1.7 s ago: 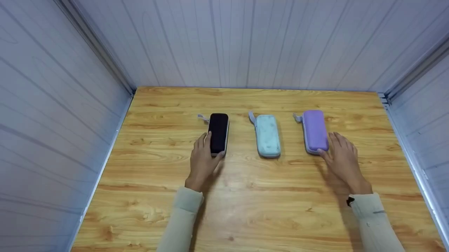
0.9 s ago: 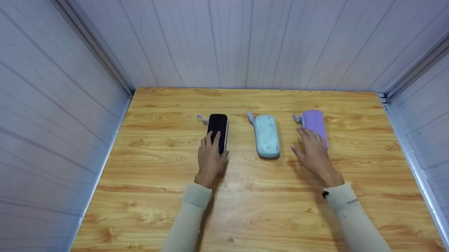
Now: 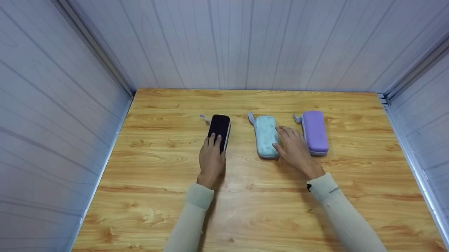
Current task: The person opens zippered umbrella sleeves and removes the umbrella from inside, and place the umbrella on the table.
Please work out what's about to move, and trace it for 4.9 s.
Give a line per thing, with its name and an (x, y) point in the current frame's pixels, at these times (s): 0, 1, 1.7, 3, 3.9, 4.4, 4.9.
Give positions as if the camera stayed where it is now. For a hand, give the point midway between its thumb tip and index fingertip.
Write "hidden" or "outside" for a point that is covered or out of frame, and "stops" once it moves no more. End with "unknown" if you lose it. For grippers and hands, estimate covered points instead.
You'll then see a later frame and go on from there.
black zippered umbrella case: (219, 135) (221, 136) (222, 136) (222, 138) (223, 140) stops

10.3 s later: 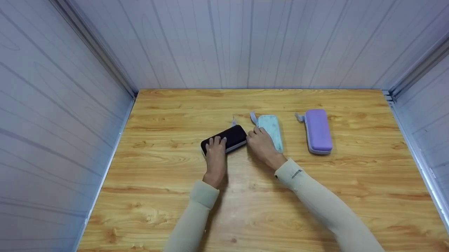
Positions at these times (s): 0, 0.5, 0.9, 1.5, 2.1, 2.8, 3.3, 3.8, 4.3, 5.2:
right hand: (249, 137) (247, 139) (244, 139) (239, 142) (241, 141) (239, 140) (232, 140) (235, 141) (236, 142) (235, 146)

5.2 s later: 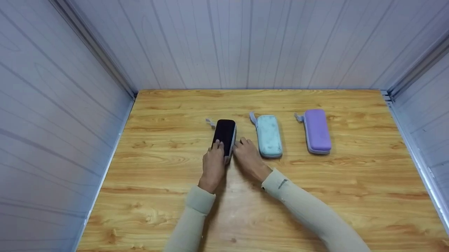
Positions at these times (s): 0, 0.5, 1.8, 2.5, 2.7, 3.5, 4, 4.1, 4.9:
left hand: (223, 148) (224, 147) (226, 147) (227, 146) (226, 147) (227, 146) (228, 145) (229, 144) (232, 144)
right hand: (235, 146) (235, 150) (240, 152) (239, 154) (239, 154) (242, 152) (241, 153) (241, 153) (245, 151)

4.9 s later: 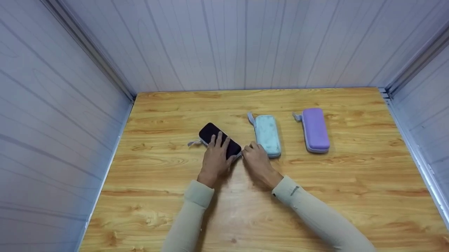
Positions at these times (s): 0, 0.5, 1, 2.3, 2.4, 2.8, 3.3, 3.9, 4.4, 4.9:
black zippered umbrella case: (220, 141) (220, 142) (220, 142) (220, 146) stops

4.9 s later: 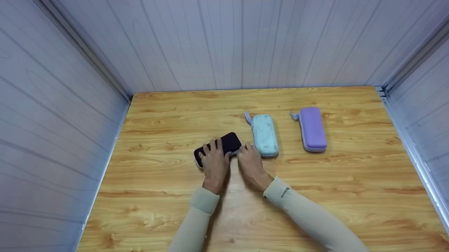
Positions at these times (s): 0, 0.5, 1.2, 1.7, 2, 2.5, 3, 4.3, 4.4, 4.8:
left hand: (222, 143) (219, 146) (217, 147) (219, 146) (219, 146) (216, 148) (216, 148) (214, 148) stops
right hand: (239, 151) (238, 152) (236, 153) (233, 154) (231, 154) (232, 153) (227, 156) (222, 159) (222, 159) (219, 160)

